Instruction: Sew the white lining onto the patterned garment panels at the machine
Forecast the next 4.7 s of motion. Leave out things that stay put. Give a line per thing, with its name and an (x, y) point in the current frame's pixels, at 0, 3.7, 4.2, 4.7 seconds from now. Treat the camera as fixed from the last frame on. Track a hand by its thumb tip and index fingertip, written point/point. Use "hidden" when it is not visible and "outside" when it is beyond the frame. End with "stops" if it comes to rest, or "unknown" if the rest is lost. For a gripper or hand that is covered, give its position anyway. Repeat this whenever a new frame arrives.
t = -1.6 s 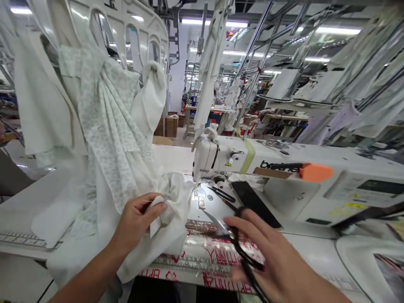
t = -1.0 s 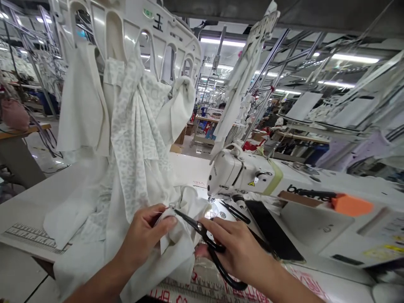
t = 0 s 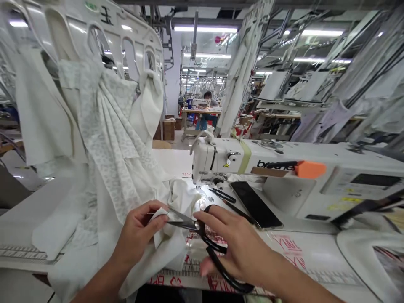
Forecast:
black-handled scissors: (201, 228) (328, 260) (296, 255) (239, 244)
left hand: (166, 214)/(167, 211) (175, 214)/(173, 214) (176, 218)/(177, 217) (178, 220)/(177, 220)
right hand: (200, 258)/(194, 217) (322, 255)/(339, 253) unknown

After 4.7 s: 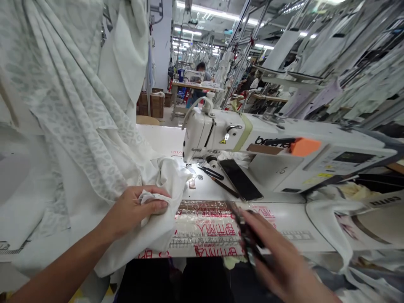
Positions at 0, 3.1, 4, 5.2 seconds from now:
black-handled scissors: (245, 231) (285, 205) stops
leopard-patterned garment panels: hidden (44, 201) (96, 236) (117, 241)

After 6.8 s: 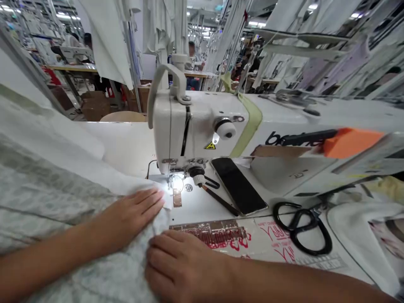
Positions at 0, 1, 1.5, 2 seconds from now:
left hand: (156, 216)/(169, 206) (167, 202)/(175, 187) unknown
right hand: (153, 277)/(158, 273) (174, 247)/(168, 247) unknown

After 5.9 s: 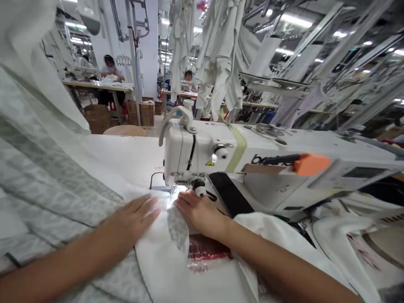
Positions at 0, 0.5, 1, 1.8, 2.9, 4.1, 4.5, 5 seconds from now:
leopard-patterned garment panels: (57, 215) (77, 223) (85, 213) (95, 216) (96, 220) (104, 218) (103, 217) (114, 210)
curved white lining strip: (211, 282) (211, 278) (207, 275) (188, 265) (208, 272) (215, 274) (215, 269) (187, 256)
left hand: (141, 222)/(164, 216) (167, 239)/(183, 234) (167, 211)/(170, 215) (169, 209)/(171, 209) (166, 207)/(170, 207) (169, 216)/(180, 209) (165, 220)/(177, 213) (164, 219)/(175, 215)
right hand: (180, 206)/(177, 207) (177, 198)/(178, 201) (179, 197)/(180, 199) (186, 244)/(190, 248) (178, 197)/(176, 198) (179, 200)/(177, 203) (175, 198)/(179, 206) (180, 210)/(175, 203)

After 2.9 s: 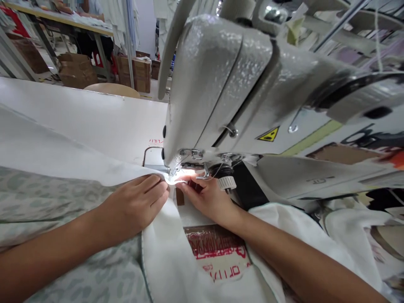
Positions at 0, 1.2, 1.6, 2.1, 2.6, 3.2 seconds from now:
leopard-patterned garment panels: (57, 210) (68, 210) (68, 206) (88, 196) (65, 201) (33, 199)
curved white lining strip: (221, 290) (231, 293) (232, 288) (191, 264) (224, 282) (202, 260)
left hand: (164, 196)/(169, 194) (168, 210)/(183, 200) (161, 215)/(179, 205) (160, 213)/(175, 206) (159, 221)/(179, 212) (169, 213)/(180, 203)
right hand: (179, 181)/(176, 181) (180, 185)/(178, 188) (176, 182)/(180, 192) (182, 198)/(175, 188) (176, 187)/(174, 193) (182, 196)/(176, 189)

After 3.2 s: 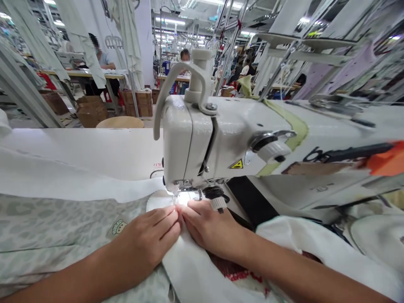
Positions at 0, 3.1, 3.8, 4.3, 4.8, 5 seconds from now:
leopard-patterned garment panels: (63, 231) outside outside outside outside outside
curved white lining strip: (211, 286) outside outside outside outside outside
left hand: (175, 236)/(185, 225) (101, 237)/(97, 248) outside/(89, 293) outside/(98, 291) (102, 297)/(102, 254) (109, 289)/(112, 255)

